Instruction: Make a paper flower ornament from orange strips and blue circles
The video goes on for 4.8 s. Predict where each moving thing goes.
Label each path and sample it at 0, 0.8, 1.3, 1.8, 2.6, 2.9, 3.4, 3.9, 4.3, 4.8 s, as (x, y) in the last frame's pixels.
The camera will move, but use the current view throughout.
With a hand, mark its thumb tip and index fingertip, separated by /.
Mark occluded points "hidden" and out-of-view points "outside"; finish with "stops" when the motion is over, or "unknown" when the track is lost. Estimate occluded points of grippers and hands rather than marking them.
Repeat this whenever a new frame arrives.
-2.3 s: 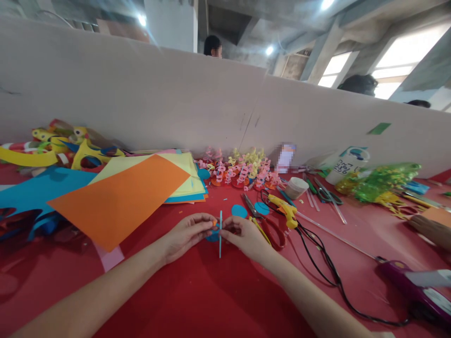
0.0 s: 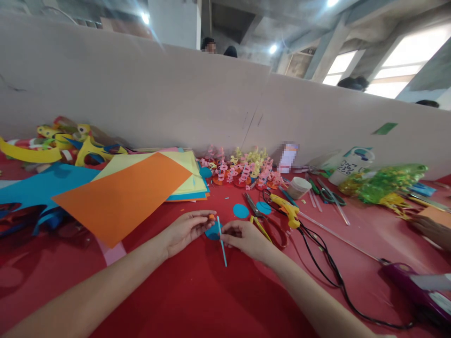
thin light-blue paper stick: (222, 241) (222, 245) (242, 281) (239, 283) (239, 283) (237, 257) (215, 257) (208, 249) stops
tiny orange paper flower: (211, 218) (215, 226) (218, 237) (221, 249) stops
yellow hot glue gun: (285, 208) (285, 208) (285, 208) (285, 208) (293, 202) (292, 193) (273, 205) (256, 225) stops
left hand: (210, 220)/(215, 213) (219, 229)/(218, 225) (223, 249)/(226, 252) (223, 244)/(226, 240) (241, 308)/(247, 280) (236, 279)/(240, 287) (222, 251)/(225, 242) (217, 236)/(219, 223) (217, 236)/(221, 224) (218, 237)/(222, 226)
right hand: (217, 238)/(219, 237) (220, 242)/(223, 242) (239, 269)/(241, 277) (251, 244)/(259, 252) (293, 210)/(295, 212) (289, 201)/(289, 196) (271, 216)/(260, 222) (253, 239)/(252, 245) (250, 239)/(243, 233) (250, 238)/(248, 243)

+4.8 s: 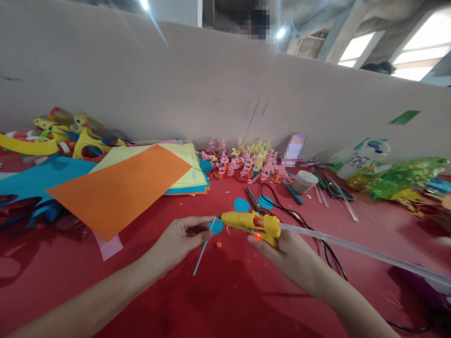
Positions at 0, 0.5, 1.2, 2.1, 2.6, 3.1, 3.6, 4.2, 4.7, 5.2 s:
thin light-blue paper stick: (204, 247) (203, 246) (203, 247) (208, 226) (208, 236) (208, 237) (208, 236) (208, 237) (208, 235) (205, 229)
yellow hot glue gun: (254, 223) (253, 223) (253, 224) (252, 234) (248, 238) (248, 237) (249, 237) (247, 238) (279, 204) (291, 206)
left hand: (215, 233)/(220, 221) (215, 232)/(220, 221) (216, 233)/(220, 223) (210, 231)/(212, 233) (218, 249)/(214, 247) (217, 248)/(215, 247) (217, 248)/(215, 247) (217, 248)/(216, 248) (214, 247)/(215, 248) (211, 241)/(213, 241)
right hand: (249, 235)/(247, 239) (249, 235)/(243, 231) (250, 235)/(246, 235) (255, 245)/(266, 256) (249, 248)/(248, 253) (249, 248)/(252, 255) (249, 248)/(251, 253) (249, 248)/(251, 255) (277, 207)/(274, 228) (291, 202)/(292, 217)

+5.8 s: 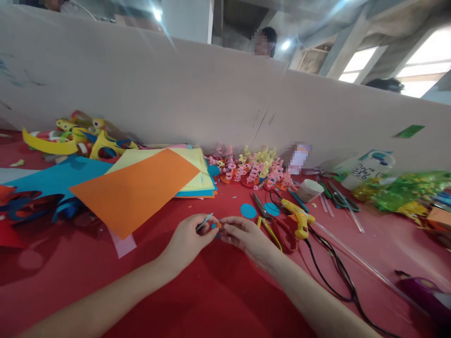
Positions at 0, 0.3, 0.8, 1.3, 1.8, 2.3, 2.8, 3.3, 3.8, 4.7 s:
thin light-blue paper stick: (205, 222) (207, 223) (215, 217) (221, 223) (223, 226) (223, 230) (224, 229) (226, 224) (227, 225) (229, 244)
tiny orange paper flower: (219, 225) (221, 227) (230, 219) (230, 221) (230, 221) (229, 222) (229, 223) (231, 219) (235, 217) (239, 218)
left hand: (215, 229)/(216, 226) (218, 232)/(220, 227) (215, 221)/(220, 220) (221, 230)/(221, 225) (222, 234)/(223, 227) (223, 237)/(226, 227) (225, 240)/(228, 229) (222, 239)/(233, 221) (222, 232)/(228, 223) (231, 248)/(231, 254)
right hand: (223, 228)/(220, 225) (225, 229)/(225, 225) (233, 224)/(236, 219) (232, 227)/(235, 224) (233, 227)/(236, 226) (231, 228)/(235, 228) (232, 229)/(234, 230) (237, 223)/(237, 220) (236, 223)/(235, 214) (238, 222)/(241, 221)

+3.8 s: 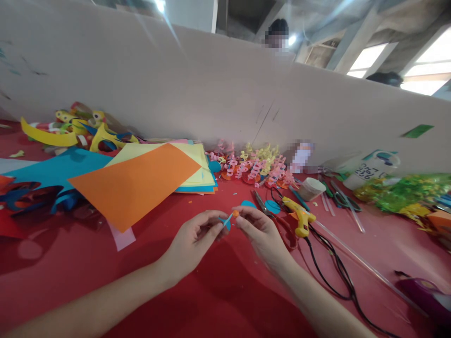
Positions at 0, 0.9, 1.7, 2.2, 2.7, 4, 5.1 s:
thin light-blue paper stick: (227, 221) (228, 240) (228, 228) (210, 203) (210, 204) (215, 204) (214, 203)
tiny orange paper flower: (235, 213) (239, 215) (233, 206) (207, 184) (206, 188) (220, 189) (219, 189)
yellow hot glue gun: (300, 214) (300, 214) (300, 214) (302, 202) (259, 200) (242, 218) (295, 203)
left hand: (221, 228)/(228, 219) (230, 244)/(230, 250) (227, 239)/(228, 241) (212, 211)/(213, 209) (212, 212)/(213, 212) (211, 215)/(213, 216) (211, 215)/(212, 217)
right hand: (236, 219)/(235, 210) (238, 219)/(242, 218) (266, 196)/(264, 203) (292, 208)/(300, 214) (258, 216)/(258, 219) (244, 228)/(247, 231) (289, 203)/(289, 216)

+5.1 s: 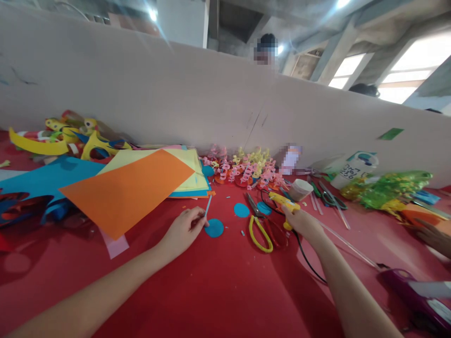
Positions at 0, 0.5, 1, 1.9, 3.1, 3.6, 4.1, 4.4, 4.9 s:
thin light-blue paper stick: (208, 207) (208, 210) (220, 211) (216, 216) stops
tiny orange paper flower: (212, 193) (211, 195) (229, 198) (224, 205) stops
left hand: (205, 220)/(206, 221) (207, 218)/(206, 220) (211, 225)/(211, 221) (212, 236)/(213, 221) (212, 234)/(211, 221) (212, 235)/(211, 221) (213, 235)/(212, 221) (213, 235)/(212, 221) (211, 219)/(215, 212)
right hand: (281, 205)/(282, 217) (242, 207)/(243, 211) (219, 217)/(218, 218) (216, 219)/(214, 220) (214, 221)/(212, 223) stops

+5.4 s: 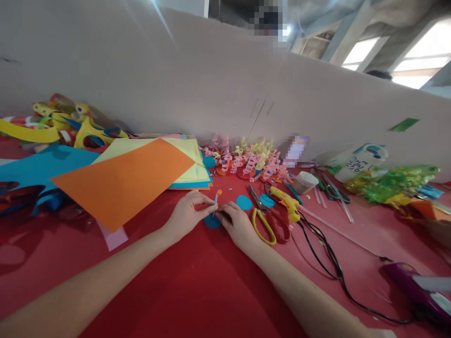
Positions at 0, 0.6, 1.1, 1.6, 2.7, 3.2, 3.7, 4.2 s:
tiny orange paper flower: (219, 192) (221, 192) (221, 192) (220, 193) (231, 197) (222, 193) stops

